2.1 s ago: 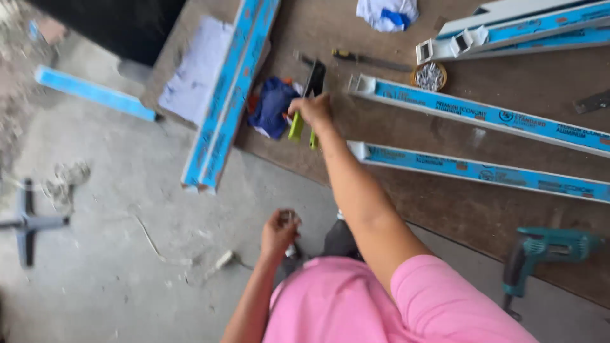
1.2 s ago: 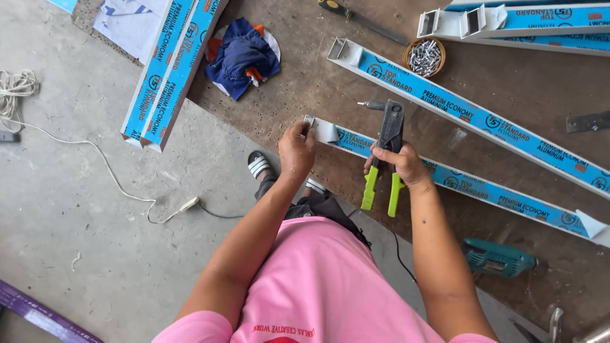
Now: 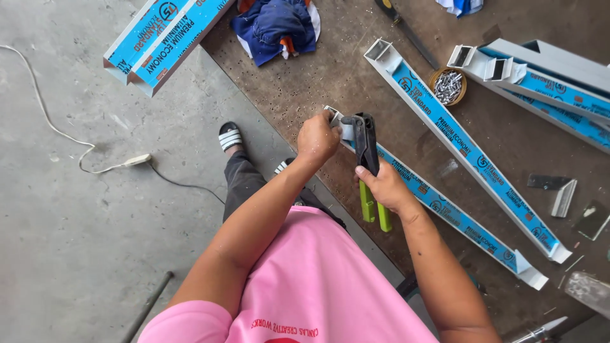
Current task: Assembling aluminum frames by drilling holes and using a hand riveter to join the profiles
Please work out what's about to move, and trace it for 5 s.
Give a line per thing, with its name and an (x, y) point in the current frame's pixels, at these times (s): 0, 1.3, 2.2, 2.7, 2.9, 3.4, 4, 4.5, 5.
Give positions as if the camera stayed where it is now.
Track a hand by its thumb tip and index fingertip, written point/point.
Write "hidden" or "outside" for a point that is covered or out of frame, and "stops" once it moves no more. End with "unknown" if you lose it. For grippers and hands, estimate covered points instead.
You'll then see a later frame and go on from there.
hand riveter with green handles: (369, 167) (379, 168) (372, 161) (375, 163) (373, 161) (366, 291) (315, 300) (349, 285) (432, 212)
aluminum profile with blue film: (434, 201) (436, 203) (429, 191) (429, 189) (433, 195) (461, 210) stops
left hand: (339, 130)/(334, 119) (341, 133)/(334, 127) (342, 130)/(336, 125) (343, 130)/(337, 123) (343, 130)/(337, 124) (424, 90)/(423, 87) (440, 78)/(443, 78) (463, 98)/(467, 97) (504, 171)/(508, 166)
right hand: (353, 169)/(356, 169) (364, 172)/(384, 175) (354, 169)/(370, 160) (354, 163)/(366, 165) (352, 161)/(367, 158) (356, 304)/(356, 314) (302, 298)/(310, 306) (345, 278)/(348, 269) (441, 211)/(416, 198)

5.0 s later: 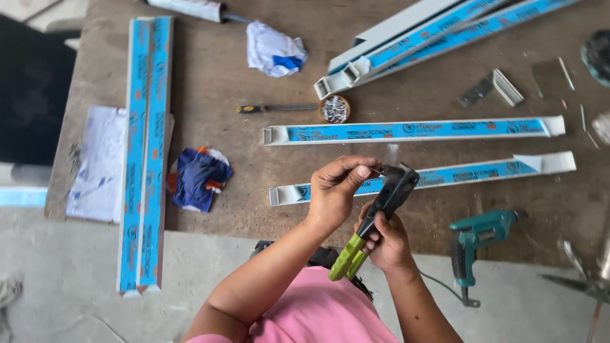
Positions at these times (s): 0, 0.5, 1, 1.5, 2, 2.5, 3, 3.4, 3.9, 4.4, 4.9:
hand riveter with green handles: (376, 217) (353, 204) (308, 228) (315, 240) (318, 227) (323, 224) (327, 226) (328, 223) (328, 221) (325, 220) (322, 217)
aluminum profile with blue film: (427, 178) (427, 178) (427, 178) (412, 183) (410, 177) (411, 177) (410, 177) (413, 176) (415, 175) (415, 171) (421, 167)
left hand: (371, 166)/(373, 159) (329, 154)/(334, 148) (282, 165)/(288, 163) (297, 208)/(284, 205) (294, 204)/(286, 204) (294, 203)/(287, 202) (293, 202)/(286, 202) (293, 202)/(286, 200) (295, 200)/(287, 200) (296, 199)/(289, 200) (298, 190)/(290, 189)
right hand: (378, 214)/(361, 215) (346, 211)/(351, 213) (288, 243)/(289, 231) (299, 241)/(305, 252) (304, 239)/(317, 246) (309, 232)/(324, 233) (313, 235)/(334, 236) (316, 234)/(337, 233) (313, 231)/(327, 225) (313, 228)/(325, 226) (308, 220)/(331, 224)

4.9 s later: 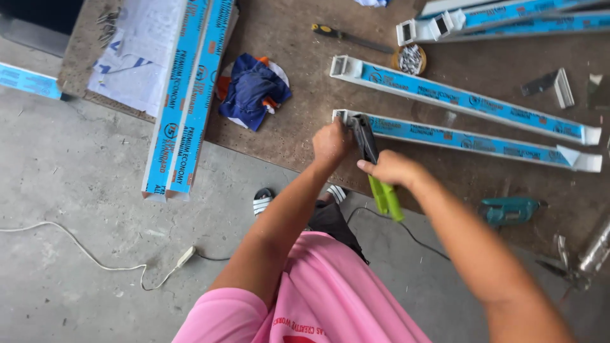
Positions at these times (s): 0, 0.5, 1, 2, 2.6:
hand riveter with green handles: (375, 164) (383, 162) (405, 241) (470, 266) (505, 161)
blue, orange and white rag: (254, 91) (254, 91) (369, 156) (249, 80) (249, 80)
left hand: (349, 132)/(340, 130) (338, 118)/(328, 104) (370, 180)/(380, 174) (410, 48)/(401, 50) (431, 32)/(423, 30)
right hand: (362, 163)/(378, 174) (368, 156)/(369, 173) (398, 228)/(391, 240) (467, 273)/(466, 277) (524, 151)/(491, 150)

